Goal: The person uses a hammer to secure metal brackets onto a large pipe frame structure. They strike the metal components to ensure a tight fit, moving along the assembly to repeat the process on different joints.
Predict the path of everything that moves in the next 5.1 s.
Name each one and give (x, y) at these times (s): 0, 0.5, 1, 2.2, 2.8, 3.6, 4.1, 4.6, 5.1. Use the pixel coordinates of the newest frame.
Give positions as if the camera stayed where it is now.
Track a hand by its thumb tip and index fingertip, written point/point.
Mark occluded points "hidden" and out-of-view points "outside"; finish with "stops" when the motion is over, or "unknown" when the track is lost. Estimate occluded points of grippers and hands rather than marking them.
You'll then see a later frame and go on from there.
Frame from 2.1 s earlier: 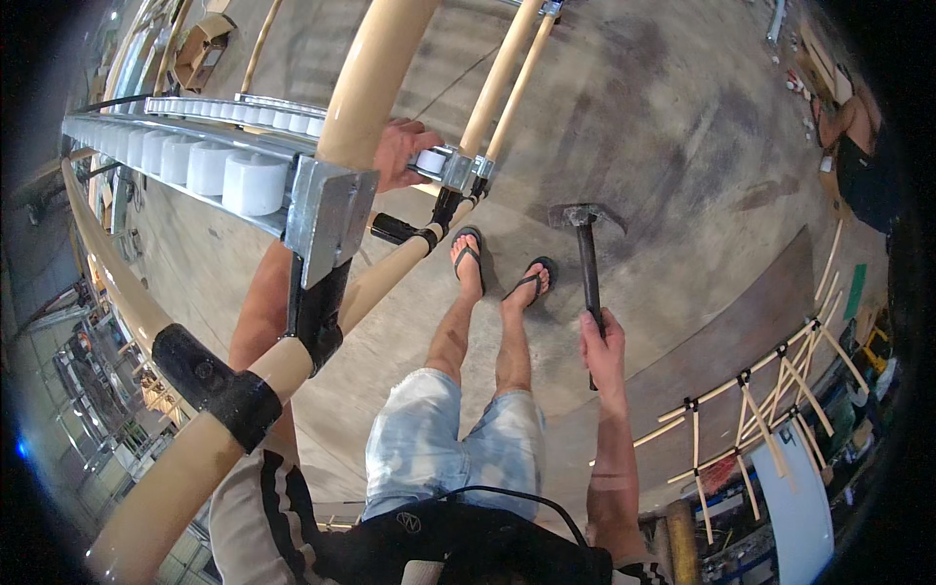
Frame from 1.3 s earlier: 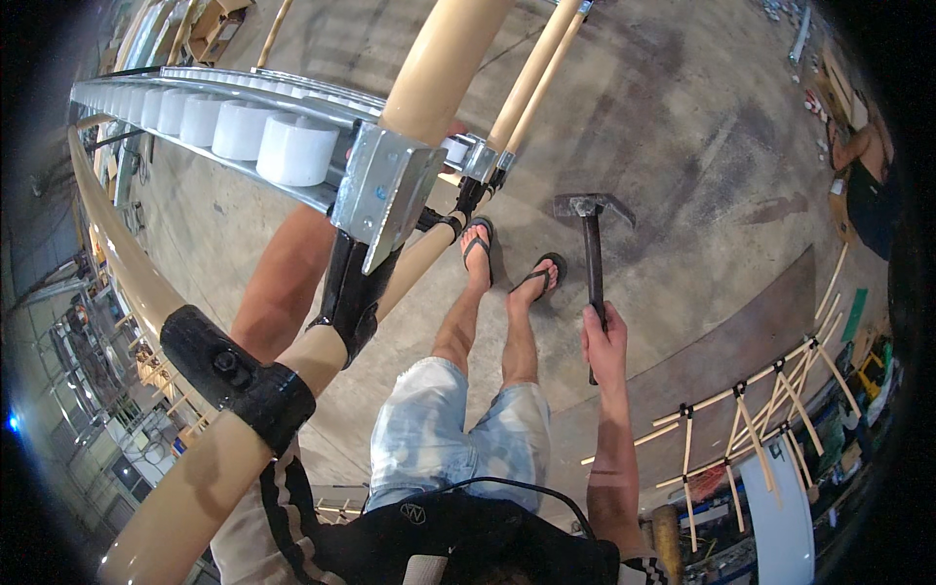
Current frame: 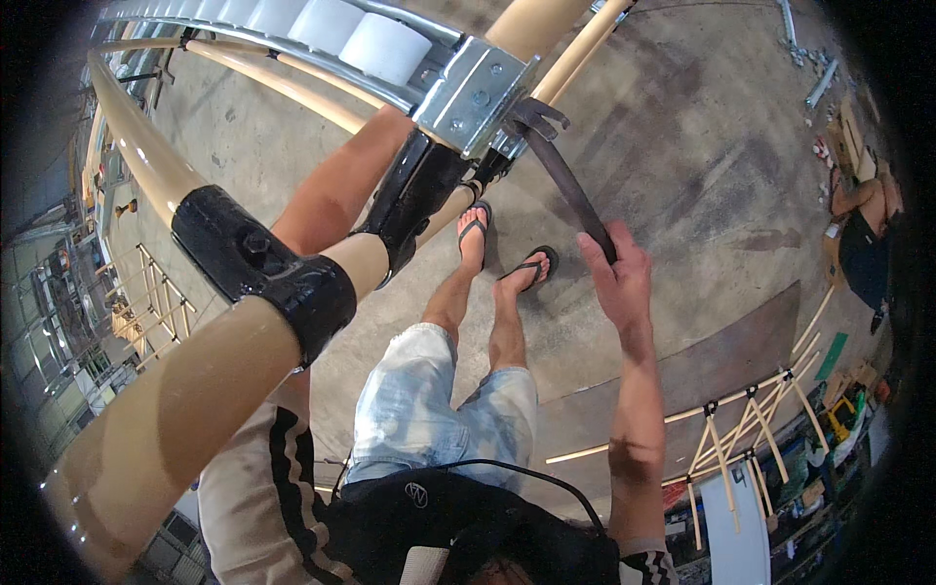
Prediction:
dark metal claw hammer: (567, 183) (571, 186) (571, 186) (557, 184) (567, 177) (564, 176) (565, 181) (673, 213) (703, 91)
left hand: (468, 141)/(500, 112) (469, 138)/(501, 109) (470, 137)/(502, 110) (467, 134)/(494, 106) (461, 133)/(487, 103) (464, 125)/(492, 95) (460, 124)/(489, 95) (455, 129)/(462, 89) (447, 329)/(431, 334)
right hand: (585, 237)/(598, 244) (588, 240)/(603, 250) (588, 239)/(604, 245) (580, 227)/(601, 226) (589, 215)/(612, 221) (588, 213)/(613, 216) (583, 218)/(609, 219) (676, 259)/(676, 277) (710, 121)/(711, 146)

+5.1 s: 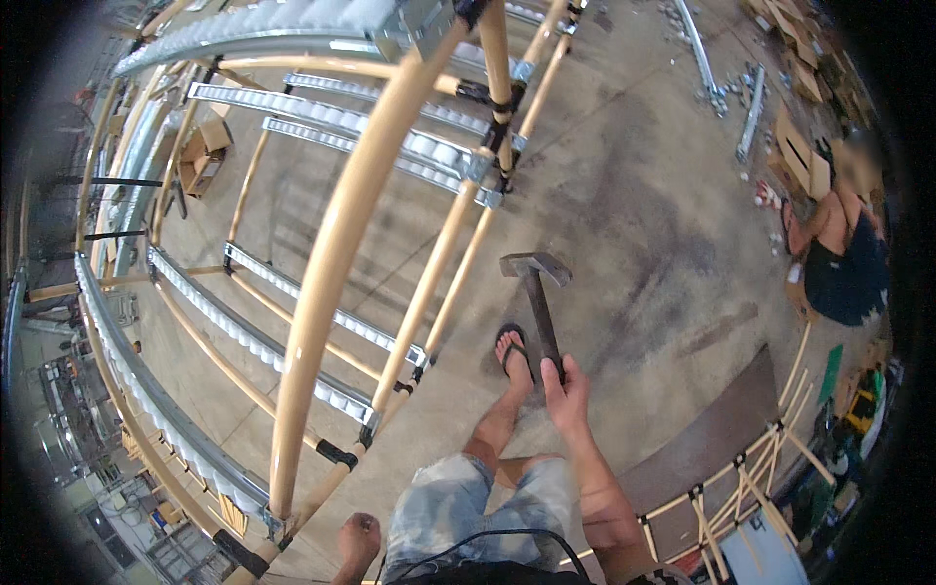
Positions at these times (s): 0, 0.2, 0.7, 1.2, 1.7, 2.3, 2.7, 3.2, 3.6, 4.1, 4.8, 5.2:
dark metal claw hammer: (544, 322) (549, 293) (568, 299) (533, 425) (656, 392) (733, 214) (716, 119) outside hidden hidden hidden outside
left hand: (377, 521)/(369, 522) (416, 493)/(409, 491) (452, 550)/(444, 539) (360, 568)/(361, 559) (229, 421)/(256, 391) (306, 38)/(328, 73) (322, 2)/(344, 42) (305, 14)/(334, 41) (305, 2)/(340, 24) outside/(344, 22) outside/(347, 18) outside/(350, 13)
right hand: (545, 362)/(553, 378) (555, 338)/(559, 350) (604, 357)/(616, 368) (587, 475)/(604, 471) (667, 473)/(668, 470) (762, 288)/(770, 308) (769, 187)/(782, 210) unknown

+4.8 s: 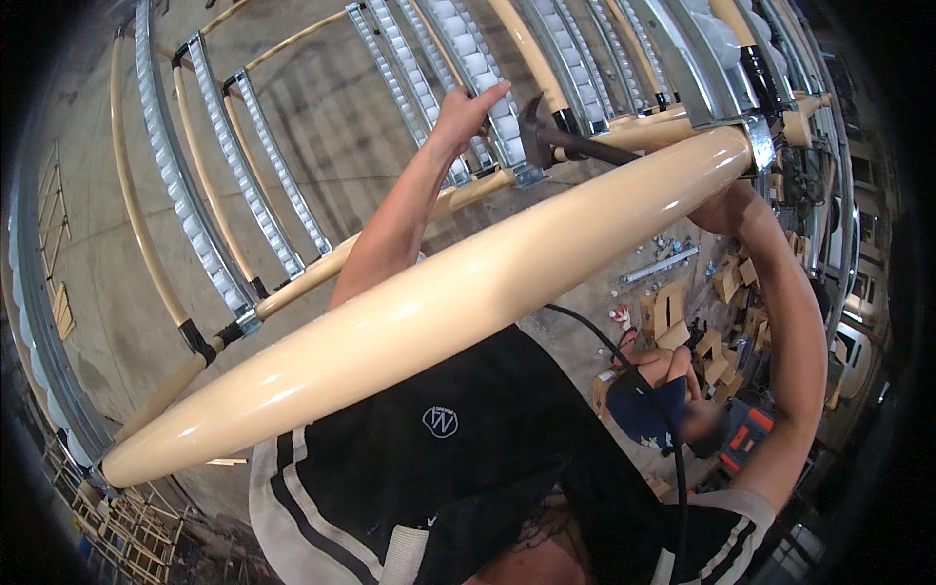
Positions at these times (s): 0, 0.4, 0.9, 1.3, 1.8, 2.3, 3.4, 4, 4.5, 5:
dark metal claw hammer: (603, 152) (597, 158) (583, 158) (591, 234) (574, 222) (588, 224) (578, 220) (568, 210) (576, 208) (573, 216)
left hand: (505, 85)/(500, 98) (509, 85)/(504, 99) (505, 85)/(499, 96) (506, 82)/(502, 93) (502, 84)/(494, 93) (507, 86)/(497, 97) (482, 88)/(476, 95) (494, 86)/(484, 86) (499, 90)/(486, 101) (484, 91)/(474, 100)
right hand: (665, 180)/(648, 163) (664, 181)/(653, 172) (636, 199)/(639, 181) (598, 249)/(606, 241) (585, 258)/(596, 246) (591, 250)/(601, 240) (591, 262)/(596, 255) (593, 251)/(602, 240) (586, 254)/(595, 242) (587, 257)/(596, 246)

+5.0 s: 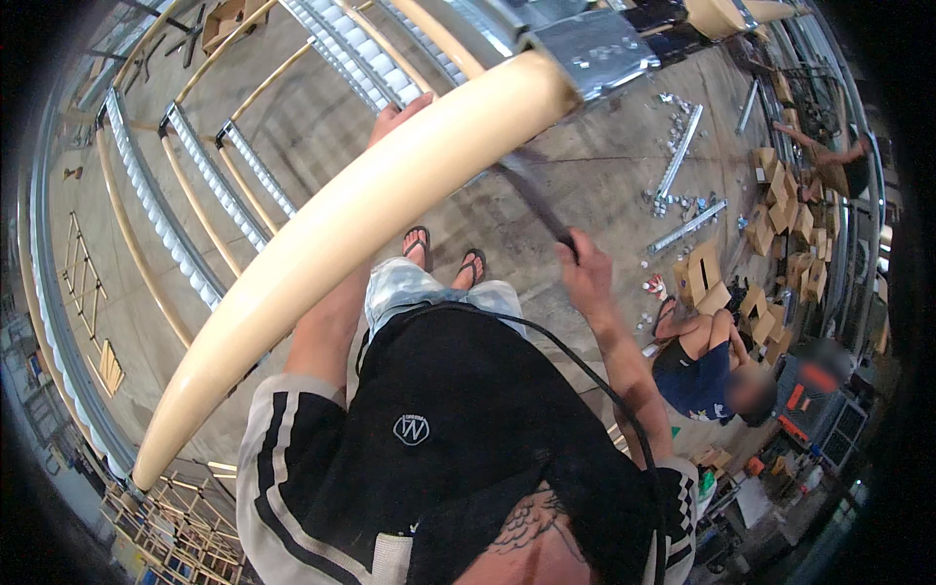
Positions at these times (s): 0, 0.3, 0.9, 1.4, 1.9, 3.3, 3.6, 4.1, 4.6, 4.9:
dark metal claw hammer: (535, 202) (549, 212) (536, 227) (534, 226) (532, 231) (495, 231) (509, 222) (511, 229) (505, 232) (503, 224)
left hand: (422, 97)/(420, 107) (415, 101)/(421, 104) (403, 102)/(412, 106) (407, 99)/(412, 106) (414, 99)/(416, 114) (411, 102)/(413, 111) (412, 100)/(417, 112) (422, 102)/(424, 111) (408, 110)/(412, 115) (409, 114)/(414, 115)
right hand: (558, 242)/(568, 228) (565, 248)/(571, 237) (545, 258)/(528, 261) (545, 260)/(531, 264) (541, 267)/(530, 274) (516, 273)/(529, 261) (530, 267)/(541, 258) (525, 260)/(535, 257) (516, 265)/(524, 257) (520, 256)/(532, 259)

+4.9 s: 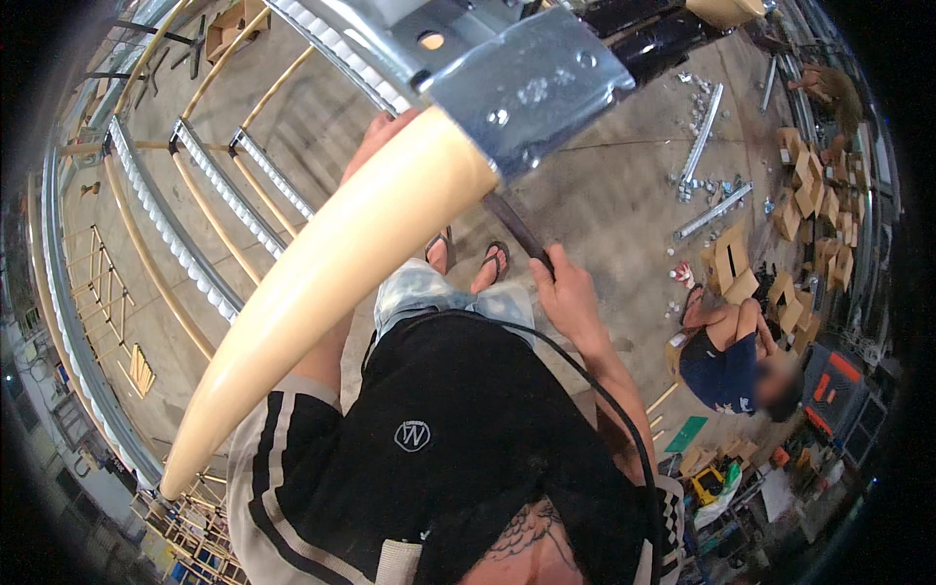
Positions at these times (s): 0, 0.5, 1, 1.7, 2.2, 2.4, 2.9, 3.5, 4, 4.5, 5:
dark metal claw hammer: (515, 225) (578, 248) (554, 296) (518, 300) (445, 260) (420, 249) (403, 247) (383, 246) (388, 256) (399, 253) (406, 263)
left hand: (412, 114)/(418, 113) (443, 103)/(448, 115) (462, 302)/(451, 298) (405, 356)/(397, 358) (355, 295)/(353, 295) (340, 258)/(331, 254) (343, 234)/(338, 237) (333, 219)/(325, 221) (341, 225)/(333, 225) (347, 225)/(341, 225) (349, 228)/(346, 227)
right hand: (533, 259)/(546, 261) (574, 292)/(577, 291) (553, 327)/(553, 333) (528, 323)/(533, 327) (461, 268)/(472, 268) (433, 253)/(443, 256) (413, 249)/(425, 251) (393, 245)/(405, 242) (401, 255)/(405, 247) (414, 263)/(420, 264) (413, 273)/(415, 280)

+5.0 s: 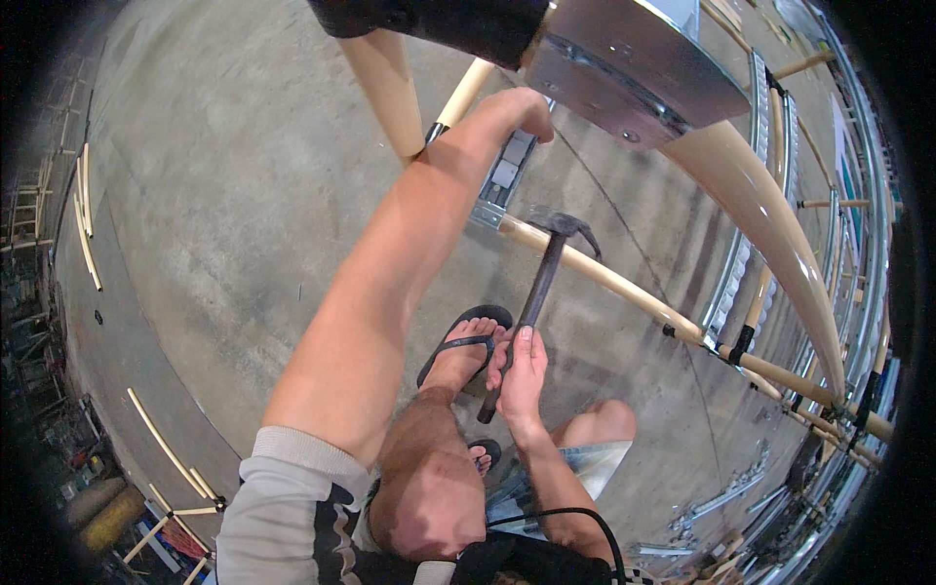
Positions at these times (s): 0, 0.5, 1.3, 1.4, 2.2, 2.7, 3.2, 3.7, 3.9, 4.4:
dark metal claw hammer: (537, 300) (522, 300) (568, 267) (570, 264) (533, 257) (584, 253) (552, 262) (524, 255) (536, 268) (534, 253)
right hand: (524, 328)/(502, 335) (523, 329)/(505, 340) (575, 319)/(579, 323) (575, 314)/(581, 313) (554, 300)/(564, 299) (567, 309)/(579, 305) (557, 307)/(575, 313) (543, 299)/(562, 303) (547, 308)/(566, 313) (550, 300)/(570, 302)

